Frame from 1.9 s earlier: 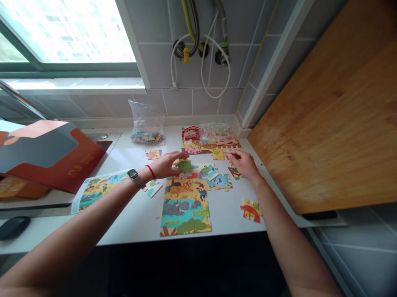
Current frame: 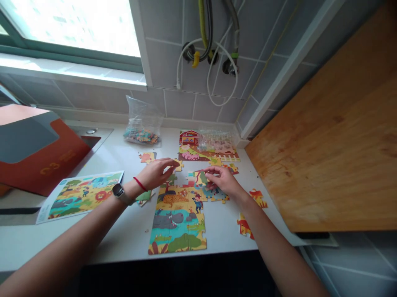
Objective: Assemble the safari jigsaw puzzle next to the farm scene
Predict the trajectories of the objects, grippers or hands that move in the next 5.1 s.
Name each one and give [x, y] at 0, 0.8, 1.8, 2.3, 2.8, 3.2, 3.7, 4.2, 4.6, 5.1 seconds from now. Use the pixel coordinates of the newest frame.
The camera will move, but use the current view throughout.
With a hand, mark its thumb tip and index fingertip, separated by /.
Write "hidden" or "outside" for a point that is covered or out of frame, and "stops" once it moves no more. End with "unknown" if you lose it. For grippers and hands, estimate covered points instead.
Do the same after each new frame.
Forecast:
green and orange puzzle piece: [200, 177] [178, 177] [178, 178] [156, 156] [145, 143] [154, 144] [129, 149] [150, 167] [149, 166] [148, 164]
left hand: [174, 168]/[178, 169] [165, 172]/[175, 172] [178, 175]/[182, 172] [156, 151]/[157, 150] [141, 146]/[135, 144] [150, 149]/[142, 149] [131, 145]/[131, 142] [154, 161]/[155, 161] [154, 161]/[156, 161] [158, 163]/[159, 163]
right hand: [204, 176]/[202, 170] [180, 175]/[185, 172] [184, 172]/[182, 167] [218, 147]/[216, 150] [210, 151]/[209, 154] [210, 152]/[208, 155] [212, 151]/[210, 154] [253, 140]/[249, 143] [252, 216]/[248, 201] [252, 233]/[252, 219]

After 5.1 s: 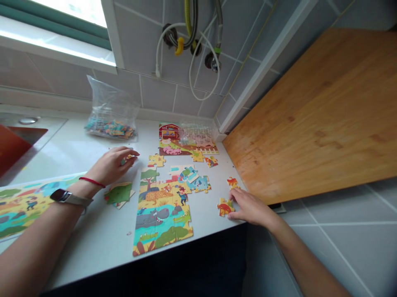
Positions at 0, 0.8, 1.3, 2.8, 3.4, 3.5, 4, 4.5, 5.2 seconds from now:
green and orange puzzle piece: [126, 160] [122, 162] [119, 164] stops
yellow puzzle piece: [157, 161] [157, 161] [156, 160] [143, 151] stops
lion head puzzle piece: [225, 208] [220, 192] stops
left hand: [137, 159]/[138, 158] [141, 158]/[145, 159] [152, 171]/[156, 167] [140, 161]/[139, 158] [160, 178]/[162, 171] [167, 187]/[169, 176] [169, 189]/[171, 179] stops
right hand: [230, 214]/[230, 203] [206, 170]/[203, 164] [162, 171]/[157, 166] [209, 164]/[214, 154] [210, 163]/[209, 155] [210, 163]/[210, 155] [208, 161]/[208, 156] [208, 159]/[207, 156] [230, 152]/[217, 153]

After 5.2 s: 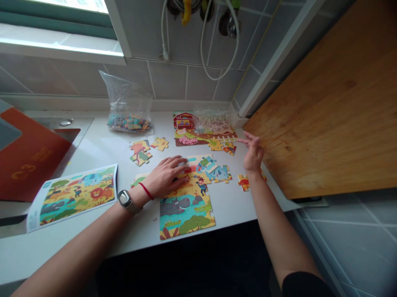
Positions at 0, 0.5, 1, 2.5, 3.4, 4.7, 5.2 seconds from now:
lion head puzzle piece: [244, 182] [244, 182] [248, 184] [230, 196] stops
left hand: [187, 178]/[190, 169] [187, 178]/[190, 169] [188, 179]/[190, 170] [187, 179]/[190, 170] [178, 190]/[181, 180] [222, 223]/[226, 211] [227, 205]/[227, 192]
right hand: [255, 138]/[238, 141] [253, 148]/[243, 152] [247, 192]/[242, 175] [235, 199]/[231, 186] [242, 189]/[239, 186] [256, 180]/[260, 171] [259, 185]/[257, 179]

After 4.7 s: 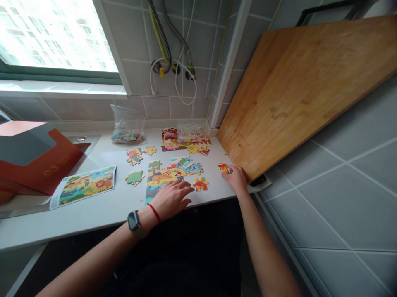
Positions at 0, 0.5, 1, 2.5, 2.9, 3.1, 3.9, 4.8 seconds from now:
lion head puzzle piece: [200, 185] [200, 184] [198, 166] [206, 166] [204, 168] [203, 171] [200, 180] [200, 184]
lion body puzzle piece: [225, 169] [221, 170] [211, 172] [209, 177] [207, 179] [204, 182] [202, 193] [201, 195]
left hand: [189, 198]/[194, 190] [198, 190]/[198, 181] [200, 165]/[194, 161] [210, 163]/[204, 160] [208, 169]/[202, 162] [206, 172]/[201, 163] [201, 180]/[203, 171] [195, 191]/[200, 189]
right hand: [223, 172]/[226, 166] [221, 174]/[222, 170] [214, 174]/[216, 174] [210, 175]/[213, 177] [208, 176]/[211, 180] [205, 177]/[209, 177] [205, 182]/[209, 185] [202, 204]/[200, 189]

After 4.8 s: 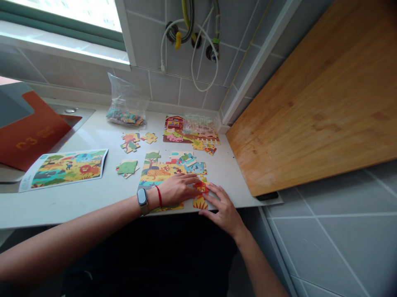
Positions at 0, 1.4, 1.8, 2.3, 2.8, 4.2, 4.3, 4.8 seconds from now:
lion head puzzle piece: [201, 187] [202, 187] [202, 187] [202, 187] [202, 187] [208, 188] [209, 186] [213, 181]
lion body puzzle piece: [200, 201] [203, 202] [203, 202] [203, 202] [203, 202] [208, 199] [211, 197] [214, 192]
partly assembled safari puzzle: [163, 181] [161, 186] [165, 185] [175, 175] [179, 174] [177, 168] stops
left hand: [195, 196]/[201, 194] [143, 205]/[157, 178] [148, 206]/[158, 190] [160, 195]/[168, 183] [164, 193]/[172, 182] [192, 201]/[201, 191] [195, 200]/[204, 189] [200, 192]/[207, 184]
right hand: [200, 212]/[201, 195] [189, 175]/[185, 172] [190, 171]/[185, 172] [198, 164]/[193, 165] [202, 163]/[197, 163] [206, 204]/[203, 186] [208, 201]/[206, 184] [212, 166]/[211, 156]

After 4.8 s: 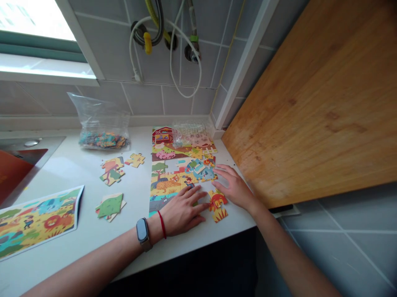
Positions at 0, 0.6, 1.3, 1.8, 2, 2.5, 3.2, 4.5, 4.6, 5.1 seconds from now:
teal and white puzzle piece: [196, 167] [210, 160] [223, 159] [223, 159] [223, 159] [223, 159] [223, 159] [223, 162] [223, 161] [226, 163]
left hand: [204, 219]/[210, 206] [202, 221]/[209, 206] [203, 218]/[209, 205] [203, 218]/[210, 203] [203, 218]/[209, 203] [203, 220]/[203, 206] [201, 217]/[197, 211] [210, 237]/[219, 219] [209, 236]/[218, 219] [208, 233]/[211, 216]
right hand: [212, 183]/[209, 170] [206, 163]/[201, 159] [210, 174]/[208, 170] [207, 178]/[205, 171] [207, 178]/[205, 172] [207, 177]/[203, 172] [206, 177]/[202, 173] [222, 168]/[222, 164] [224, 168]/[223, 165] [225, 175]/[220, 171]

